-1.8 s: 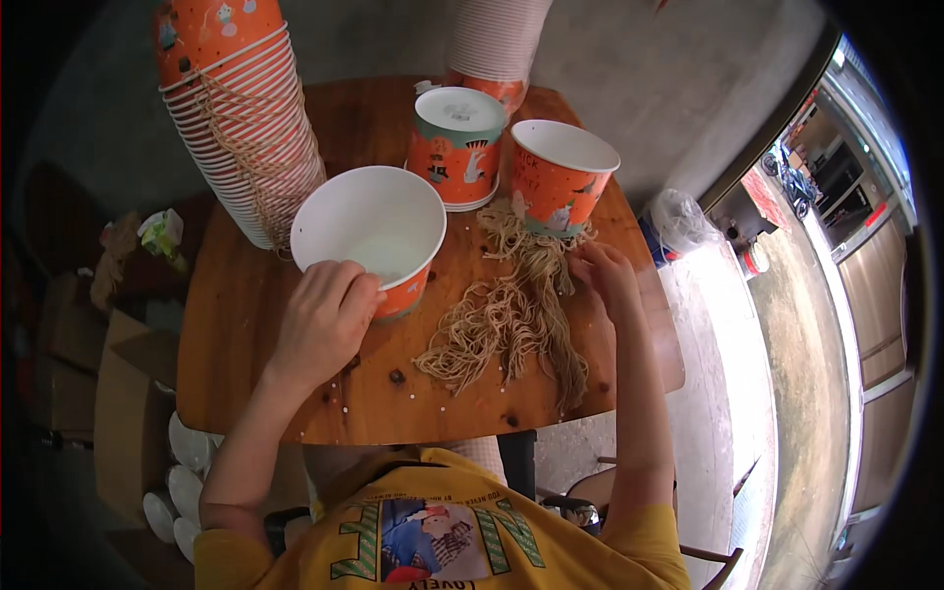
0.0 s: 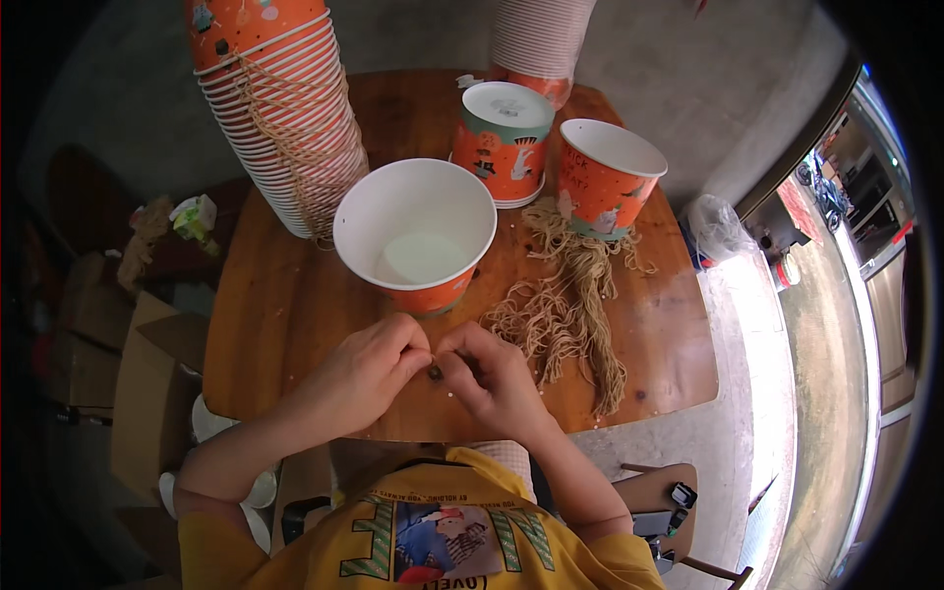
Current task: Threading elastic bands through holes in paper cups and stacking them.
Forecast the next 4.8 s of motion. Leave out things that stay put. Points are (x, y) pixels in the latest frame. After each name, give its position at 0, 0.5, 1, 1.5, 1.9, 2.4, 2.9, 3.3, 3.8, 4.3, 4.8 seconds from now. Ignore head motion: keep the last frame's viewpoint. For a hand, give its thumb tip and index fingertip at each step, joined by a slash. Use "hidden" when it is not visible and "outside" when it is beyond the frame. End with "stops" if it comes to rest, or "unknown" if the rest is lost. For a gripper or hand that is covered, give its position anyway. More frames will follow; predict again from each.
orange paper cup with white interior: (417, 236) (418, 234) (403, 240) (412, 236) (372, 256) (394, 265) (375, 278) (376, 278) (365, 279) stops
tan elastic string: (435, 358) (468, 309) (456, 293) (439, 306) (403, 338) (412, 330) (435, 305) (435, 312) (432, 309) (425, 276) (442, 296)
left hand: (422, 358)/(412, 352) (426, 295)/(436, 266) (382, 276)/(394, 262) (400, 267)/(434, 244) (409, 286)/(424, 255) (369, 296)/(395, 270) (400, 330)/(423, 297) (407, 328)/(428, 303) (417, 299)/(411, 296) (419, 277)/(426, 253) (428, 272)/(432, 277)
right hand: (442, 359)/(441, 355) (466, 311)/(471, 312) (460, 305)/(462, 304) (441, 317)/(448, 310) (407, 352)/(413, 334) (421, 343)/(428, 334) (440, 315)/(448, 307) (440, 318)/(446, 309) (437, 316)/(445, 307) (432, 285)/(430, 280) (471, 305)/(483, 298)

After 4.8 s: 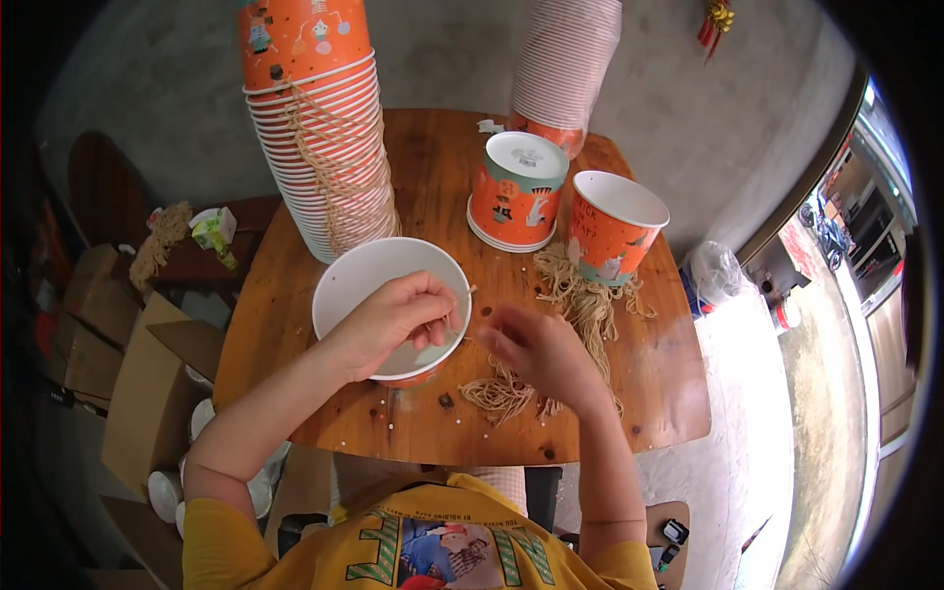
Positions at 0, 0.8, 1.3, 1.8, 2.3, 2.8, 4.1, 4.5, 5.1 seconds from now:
tan elastic string: (460, 327) (483, 316) (474, 316) (478, 310) (472, 311) (462, 315) (462, 314) (467, 316) (465, 323)
left hand: (450, 305)/(453, 310) (474, 320)/(471, 332) (462, 308)/(467, 317) (455, 321)/(465, 313) (453, 318)/(468, 286) (446, 325)/(471, 288) (451, 316)/(449, 303) (457, 316)/(453, 300) (461, 326)/(467, 302)
right hand: (486, 338)/(496, 332) (487, 296)/(486, 303) (472, 333)/(479, 329) (506, 319)/(493, 311) (472, 325)/(481, 315) (468, 325)/(475, 318) (469, 324)/(475, 320) (474, 323)/(481, 309) (477, 330)/(483, 321)

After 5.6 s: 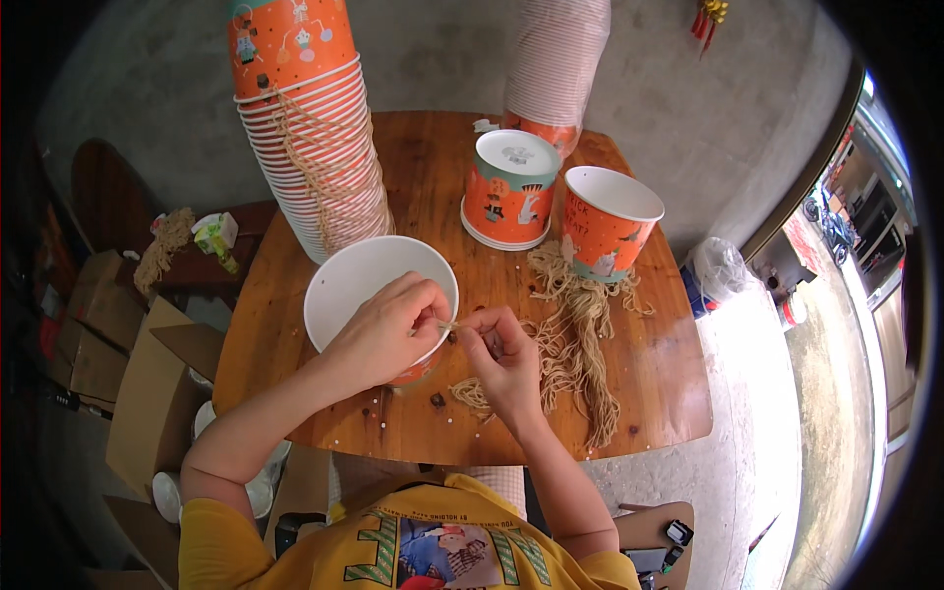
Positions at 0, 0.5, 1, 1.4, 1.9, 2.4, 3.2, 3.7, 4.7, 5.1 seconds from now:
orange paper cup with white interior: (382, 308) (382, 308) (382, 308) (382, 308) (384, 309) (358, 289) (353, 288) (357, 278) (353, 273) (354, 310)
tan elastic string: (450, 324) (452, 331) (457, 337) (460, 340) (460, 347) (375, 378) (364, 385) (359, 374) (432, 260) (389, 305)
left hand: (432, 326)/(433, 315) (434, 328)/(433, 322) (432, 328)/(430, 323) (431, 327)/(428, 323) (429, 352)/(422, 337) (328, 353)/(315, 337) (341, 342)/(352, 350) (336, 329)/(350, 333) (338, 304)/(323, 312) (307, 300)/(294, 307)
right hand: (462, 333)/(466, 331) (464, 335)/(465, 332) (476, 340)/(473, 340) (458, 350)/(468, 330) (457, 357)/(467, 346) (395, 412)/(397, 408) (390, 428)/(393, 422) (383, 426)/(385, 417) (578, 229)/(556, 227) (497, 276)/(476, 257)

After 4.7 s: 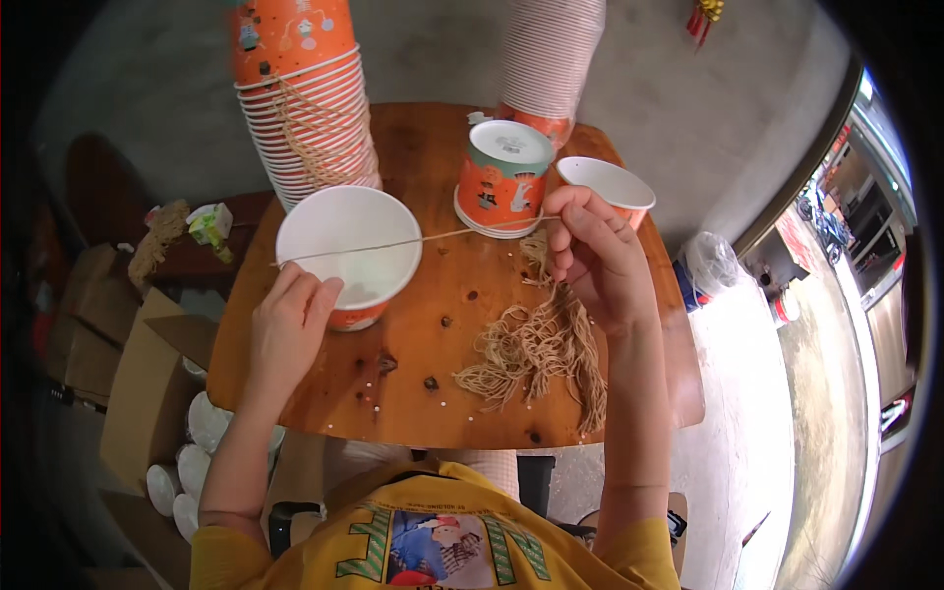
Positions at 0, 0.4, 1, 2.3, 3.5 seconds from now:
orange paper cup with white interior: (350, 255) (351, 293) (344, 295) stops
tan elastic string: (428, 239) (386, 284) (380, 299) (397, 297) (396, 302)
left hand: (334, 286)/(319, 294) (303, 283)/(290, 290) (427, 379)/(407, 359) (397, 386)/(391, 378) (388, 379)/(383, 382)
right hand: (570, 210)/(549, 208) (492, 255)/(471, 237) (455, 277)/(436, 255) (419, 379)/(420, 375) (409, 379)/(410, 373)

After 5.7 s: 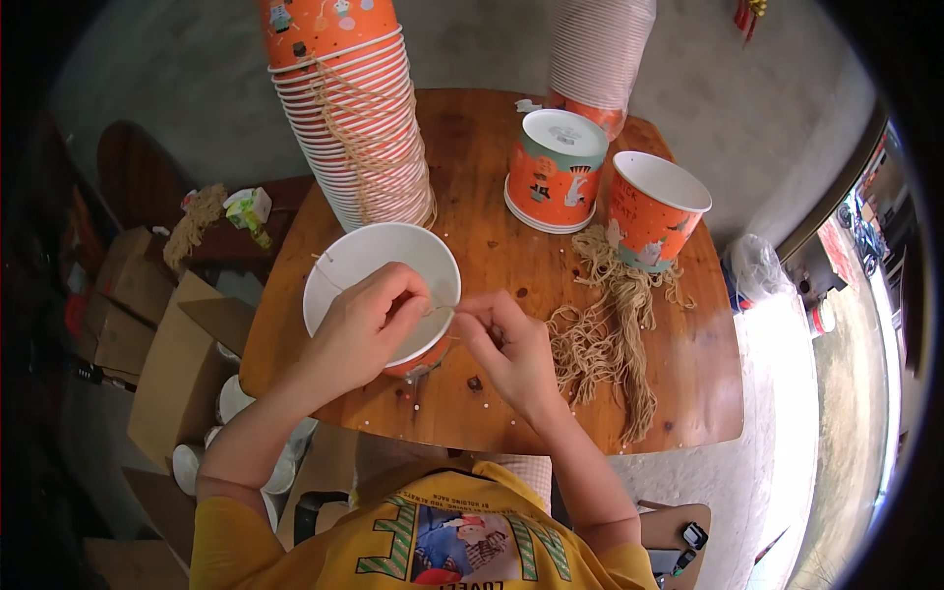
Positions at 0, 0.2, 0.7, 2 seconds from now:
tan elastic string: (437, 308) (435, 299) (451, 296) (457, 318)
left hand: (418, 304)/(413, 301) (426, 311)/(431, 290) (435, 316)/(443, 315) (462, 314)/(469, 321)
right hand: (461, 325)/(468, 312) (440, 316)/(445, 315) (482, 303)/(480, 290) (471, 335)/(477, 330)

